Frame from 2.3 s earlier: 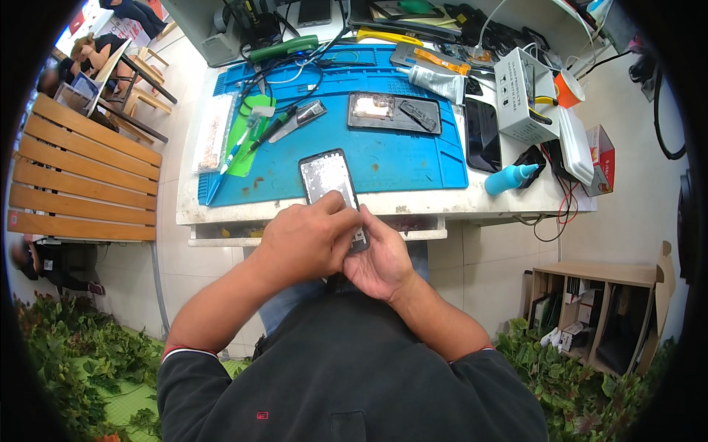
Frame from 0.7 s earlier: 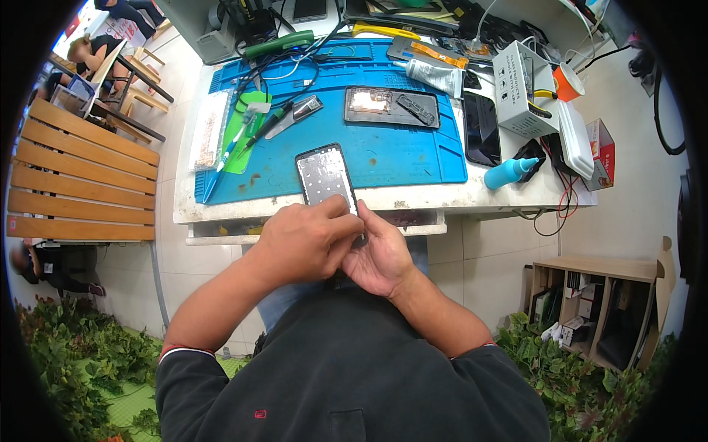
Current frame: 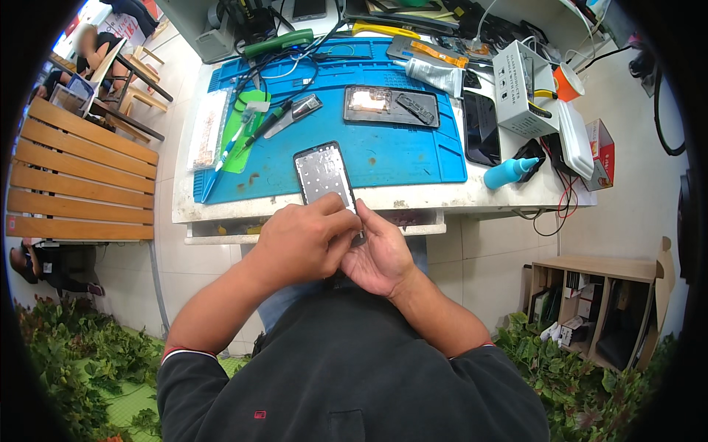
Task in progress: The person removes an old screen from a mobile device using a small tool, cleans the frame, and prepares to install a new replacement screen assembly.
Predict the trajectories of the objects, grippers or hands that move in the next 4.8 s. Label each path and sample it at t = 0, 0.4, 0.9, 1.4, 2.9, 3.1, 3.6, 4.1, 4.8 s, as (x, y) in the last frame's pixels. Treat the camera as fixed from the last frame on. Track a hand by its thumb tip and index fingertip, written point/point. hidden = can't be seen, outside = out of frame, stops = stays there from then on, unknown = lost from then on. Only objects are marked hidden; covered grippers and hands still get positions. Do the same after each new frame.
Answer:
left hand: (347, 237)/(352, 232) (347, 240)/(351, 237) (347, 247)/(353, 243) (334, 246)/(346, 242) (341, 244)/(349, 238) (342, 244)/(348, 239) (343, 233)/(348, 229) (342, 233)/(347, 227) (338, 215)/(345, 206)
right hand: (363, 201)/(327, 200) (362, 202)/(326, 204) (362, 203)/(323, 207) (361, 203)/(323, 203) (377, 190)/(320, 200) stops

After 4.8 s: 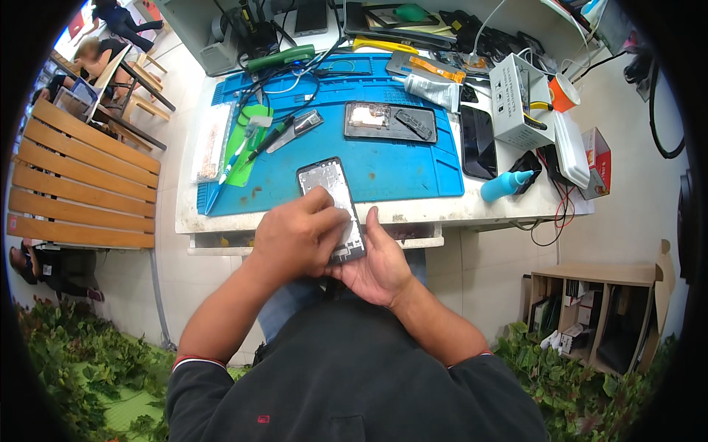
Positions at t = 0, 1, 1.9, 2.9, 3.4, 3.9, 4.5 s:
black phone frame with silver plate: (337, 201) (341, 212) (335, 211) (371, 188) (341, 190) (348, 192) (352, 192)
blue and white toothbrush: (228, 169) (228, 169) (228, 169) (225, 130) (293, 166) (307, 159) (314, 166)
silver precision knife: hidden hidden (251, 163) (233, 182) stops
left hand: (339, 229)/(345, 220) (334, 196)/(339, 190) (333, 186)/(334, 179) (227, 130)/(227, 124) (324, 162)/(325, 151) (356, 163)/(353, 155) (351, 168)/(344, 161)
right hand: (375, 207)/(323, 208) (367, 208)/(318, 220) (365, 210)/(319, 219) (414, 187)/(393, 191) (369, 187)/(367, 182) stops

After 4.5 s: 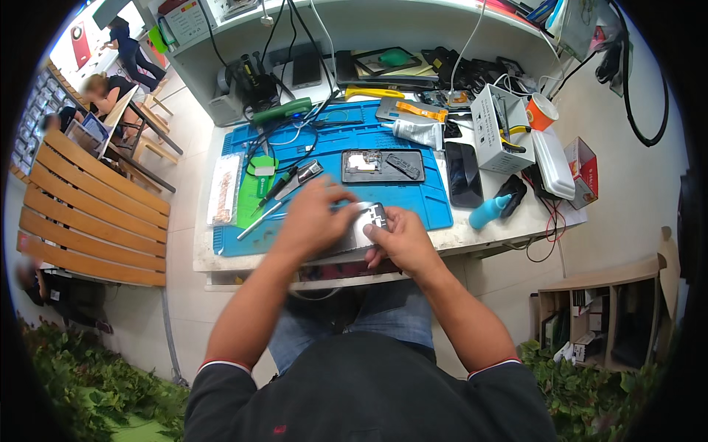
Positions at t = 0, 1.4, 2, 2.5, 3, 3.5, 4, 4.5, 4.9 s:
blue and white toothbrush: (319, 210) (269, 226) (245, 224) (258, 239) (253, 227) (266, 219) (264, 219) (260, 218) (275, 220)
left hand: (351, 211)/(345, 204) (300, 220)/(296, 214) (287, 220)/(283, 216) (290, 226)/(285, 222) (292, 219)/(285, 215) (294, 223)/(292, 213) (288, 222)/(287, 210) (296, 216)/(284, 206) (316, 220)/(313, 213)

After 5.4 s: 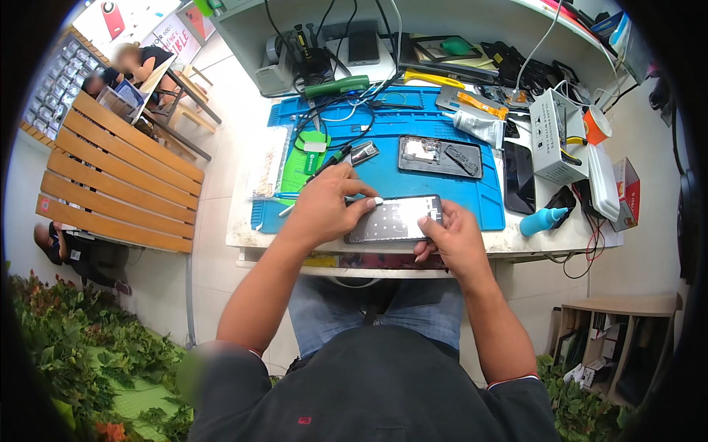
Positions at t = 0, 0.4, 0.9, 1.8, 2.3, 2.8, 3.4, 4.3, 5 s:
blue and white toothbrush: (330, 199) (304, 202) (294, 198) (326, 252) (289, 203) (303, 201) (302, 200) (304, 210) (290, 203)
left hand: (366, 205)/(366, 198) (345, 202)/(337, 196) (337, 196)/(332, 190) (347, 249)/(344, 244) (337, 206)/(333, 197) (342, 208)/(338, 200) (344, 195)/(340, 188) (333, 205)/(333, 197) (317, 197)/(319, 186)

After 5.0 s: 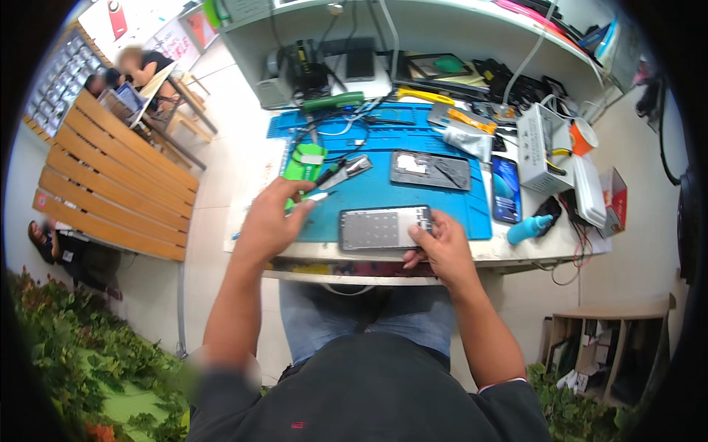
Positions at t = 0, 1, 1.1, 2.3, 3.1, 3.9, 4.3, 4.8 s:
black phone frame with silver plate: (385, 228) (401, 229) (406, 230) (397, 210) (404, 212) stops
blue and white toothbrush: (285, 213) (379, 206) (385, 204) (310, 188) stops
bubble wrap sleeve: (265, 169) (265, 169) (265, 169) (267, 164) (354, 162) (363, 209) (375, 200) (375, 133)
replacement screen with orange flex cable: hidden hidden hidden hidden (350, 166) (363, 209) (321, 185) (310, 179)
left hand: (312, 207)/(314, 197) (399, 212)/(401, 205) (399, 213)/(401, 205) (281, 177)/(248, 158) (348, 168)/(292, 119) (332, 201)/(335, 195) (275, 168)/(278, 168) (260, 168)/(264, 167)
right hand: (413, 224)/(410, 217) (416, 257)/(429, 213) (416, 258)/(429, 213) (409, 242)/(425, 195) (354, 224)/(407, 146) (392, 242)/(382, 176) (406, 233)/(401, 170) (379, 168)/(398, 129)

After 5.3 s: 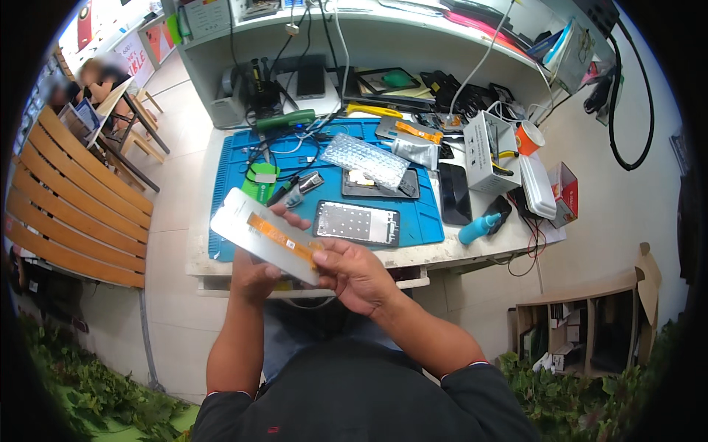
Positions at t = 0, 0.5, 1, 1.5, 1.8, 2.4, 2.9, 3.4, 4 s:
black phone frame with silver plate: (357, 224) (348, 222) (346, 225) (352, 216) (351, 215) (351, 211) (357, 209) (347, 220) (343, 253)
replacement screen with orange flex cable: (269, 236) (235, 242) (207, 254) (225, 250) (253, 246) (294, 238) (295, 252) (290, 252) (299, 254)
left hand: (273, 270)/(276, 201) (221, 260)/(249, 213) (189, 268)/(220, 225) (209, 266)/(238, 228) (239, 259)/(267, 225) (310, 268)/(290, 222) (310, 288)/(285, 239) (305, 288)/(280, 237) (308, 303)/(293, 234)
right hand: (319, 248)/(306, 243) (367, 234)/(362, 201) (363, 229)/(370, 220) (366, 210)/(340, 202) (375, 200)/(335, 200) (375, 208)/(349, 194) (376, 212)/(357, 189) (357, 237)/(348, 197) (347, 297)/(330, 222)

